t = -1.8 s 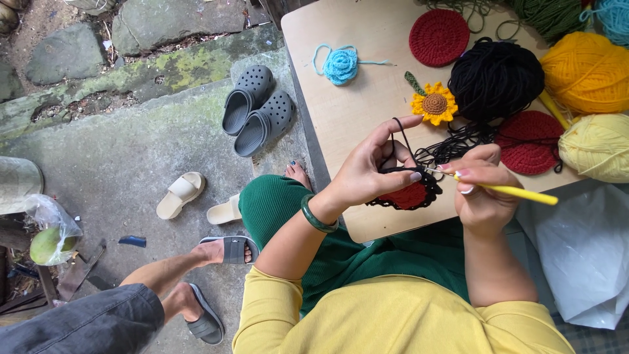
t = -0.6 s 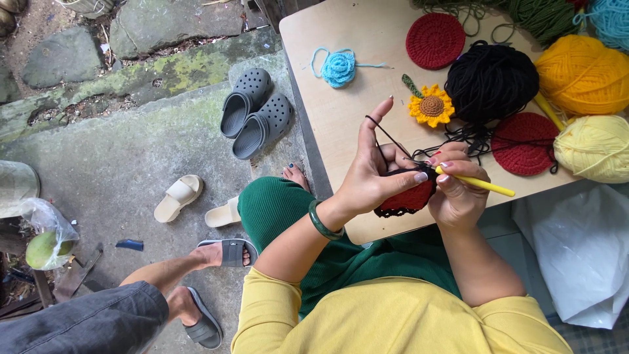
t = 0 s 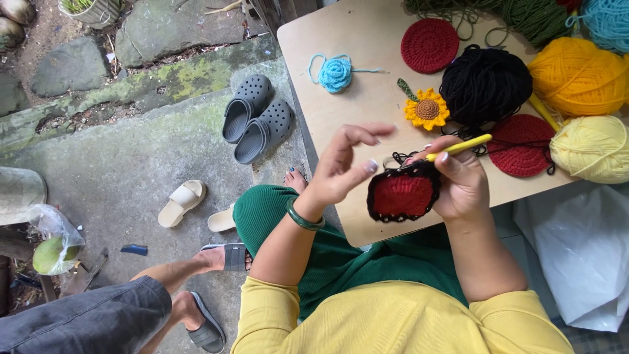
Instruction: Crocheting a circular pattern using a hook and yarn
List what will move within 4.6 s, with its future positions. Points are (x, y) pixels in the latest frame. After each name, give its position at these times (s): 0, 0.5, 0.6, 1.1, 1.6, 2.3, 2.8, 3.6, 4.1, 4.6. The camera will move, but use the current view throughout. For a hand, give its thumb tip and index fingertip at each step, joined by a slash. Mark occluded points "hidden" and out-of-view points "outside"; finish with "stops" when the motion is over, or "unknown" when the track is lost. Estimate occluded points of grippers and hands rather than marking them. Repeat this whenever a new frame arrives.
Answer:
yellow crochet hook: (452, 149) (449, 145) (457, 143) (447, 170) (455, 181) (452, 178) (455, 175) (465, 178) stops
red crochet circle with black edging: (403, 193) (416, 200) (420, 199) (407, 180) (404, 183) (400, 185) (400, 188) (395, 194) stops
left hand: (377, 165)/(376, 145) (389, 173)/(389, 178) (393, 168)/(397, 169) (404, 166)/(402, 137) (406, 173)/(401, 141) (399, 170)/(393, 131) (401, 175)/(395, 133) (395, 177)/(398, 142) stops
right hand: (442, 157)/(433, 150) (445, 149)/(433, 148) (445, 149)/(435, 145) (417, 167)/(420, 159) (423, 178)/(424, 171) (431, 174)/(428, 169) (437, 172)/(435, 166) (447, 177)/(442, 174) stops

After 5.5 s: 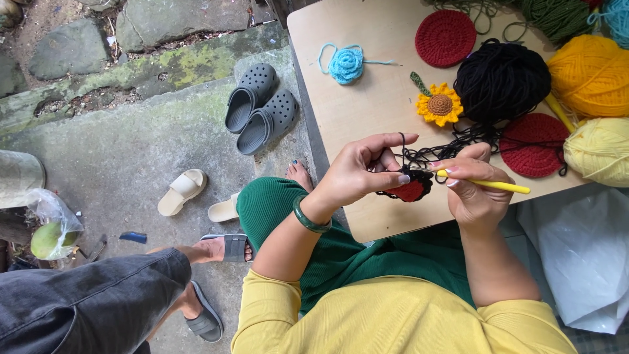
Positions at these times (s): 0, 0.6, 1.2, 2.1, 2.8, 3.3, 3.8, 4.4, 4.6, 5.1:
yellow crochet hook: (474, 180) (478, 182) (458, 185) (468, 184) (472, 183) (476, 180) (477, 171) (473, 178) (473, 171) (475, 179)
red crochet circle with black edging: (408, 187) (397, 199) (404, 189) (405, 188) (404, 195) (401, 197) (404, 196) (412, 196) (412, 197) (407, 206)
left hand: (407, 179)/(413, 138) (401, 182)/(415, 146) (412, 176)/(413, 125) (405, 177)/(411, 128) (404, 185)/(411, 134) (403, 187)/(413, 138) (404, 189)/(414, 138) (413, 185)/(415, 128) (412, 185)/(415, 127) (410, 192)/(419, 136)
right hand: (451, 177)/(449, 175) (459, 183)/(456, 180) (435, 182)/(435, 178) (452, 185)/(440, 187) (461, 185)/(449, 189) (470, 184)/(452, 189) (475, 176)/(455, 177) (464, 180)/(452, 180) (469, 173)/(456, 173) (465, 186)/(454, 184)

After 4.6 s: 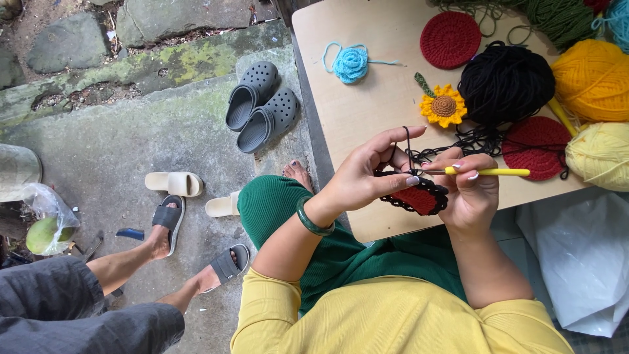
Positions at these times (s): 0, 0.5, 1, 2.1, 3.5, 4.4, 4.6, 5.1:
yellow crochet hook: (476, 171) (478, 179) (483, 183) (485, 174) (478, 165) (483, 176) (472, 196) (493, 195)
red crochet circle with black edging: (415, 197) (410, 205) (403, 214) (401, 208) (405, 190) (400, 190) (411, 180) (406, 188)
left hand: (415, 185)/(419, 127) (413, 192)/(423, 136) (410, 197)/(427, 143) (410, 188)/(426, 141) (414, 176)/(421, 132) (407, 175)/(418, 137) (418, 169)/(415, 121) (411, 174)/(422, 137)
right hand: (472, 173)/(459, 174) (468, 187)/(457, 184) (472, 198)/(455, 189) (472, 180)/(457, 177) (475, 166)/(458, 167) (448, 167)/(439, 175) (439, 188)/(435, 179) (464, 201)/(451, 183)

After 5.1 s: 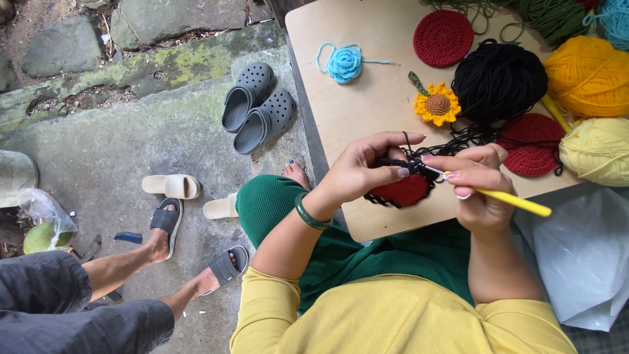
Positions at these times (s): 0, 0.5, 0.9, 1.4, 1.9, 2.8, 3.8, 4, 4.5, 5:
yellow crochet hook: (487, 192) (485, 158) (487, 183) (485, 178) (463, 191) (480, 177) (485, 163) (480, 163) (472, 169) (467, 198)
red crochet circle with black edging: (401, 187) (413, 194) (419, 179) (417, 177) (406, 191) (403, 186) (404, 188) (404, 187) (405, 186) (411, 195)
left hand: (407, 173)/(417, 135) (416, 175)/(430, 146) (422, 175)/(428, 147) (427, 182)/(432, 147) (425, 178)/(430, 145) (414, 172)/(412, 139) (409, 176)/(418, 155) (410, 177)/(414, 151) (413, 177)/(417, 147) (424, 178)/(423, 142)
right hand: (459, 199)/(446, 181) (489, 162)/(469, 160) (478, 190)/(457, 181) (473, 181)/(457, 171) (432, 183)/(429, 180) (464, 182)/(455, 174) (473, 164)/(463, 162) (471, 164)/(457, 163) (460, 169)/(451, 163) (450, 194)/(445, 188)

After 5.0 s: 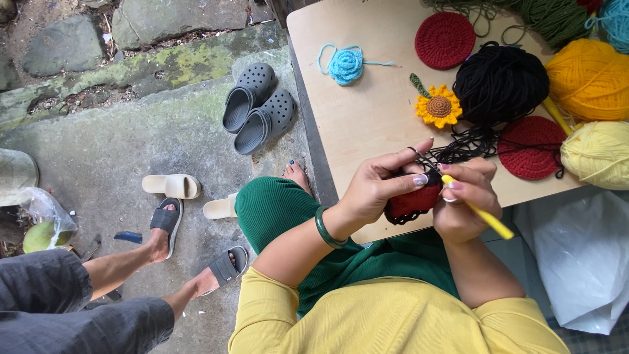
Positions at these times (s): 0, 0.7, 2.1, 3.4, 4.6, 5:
yellow crochet hook: (470, 202) (499, 186) (494, 189) (484, 208) (499, 192) (489, 169)
red crochet circle with black edging: (413, 199) (402, 209) (406, 194) (414, 196) (403, 209) (402, 211)
left hand: (427, 181)/(425, 145) (409, 187)/(426, 160) (416, 182)/(426, 152) (430, 189)/(431, 162) (417, 186)/(420, 171) (417, 191)/(427, 150)
right hand: (453, 198)/(448, 191) (476, 188)/(479, 186) (460, 173)/(452, 186) (465, 210)/(453, 197) (477, 193)/(476, 193) (482, 170)/(472, 168)

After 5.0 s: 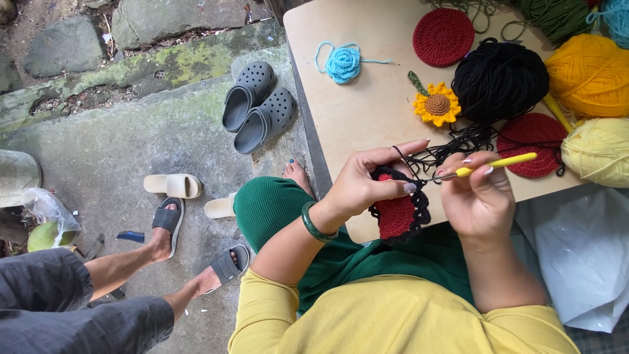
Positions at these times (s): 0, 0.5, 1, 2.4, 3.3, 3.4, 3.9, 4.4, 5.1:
yellow crochet hook: (486, 166) (480, 171) (493, 181) (492, 179) (493, 204) (491, 204) (492, 191) (506, 190) (480, 203)
red crochet circle with black edging: (398, 209) (407, 202) (409, 208) (411, 207) (420, 212) (419, 209) (416, 204) (406, 206) (420, 186)
left hand: (414, 189)/(423, 148) (420, 177)/(419, 129) (422, 182)/(424, 133) (422, 191)/(420, 186) (432, 189)/(429, 131) (433, 188)/(429, 132) (430, 180)/(421, 126) (419, 179)/(416, 172) (427, 176)/(432, 166)
right hand: (479, 168)/(469, 165) (480, 172)/(469, 166) (485, 183)/(475, 178) (482, 182)/(474, 177) (471, 206)/(467, 204) (469, 204)/(463, 201) (470, 190)/(467, 191) (482, 190)/(484, 186) (469, 180)/(457, 189)

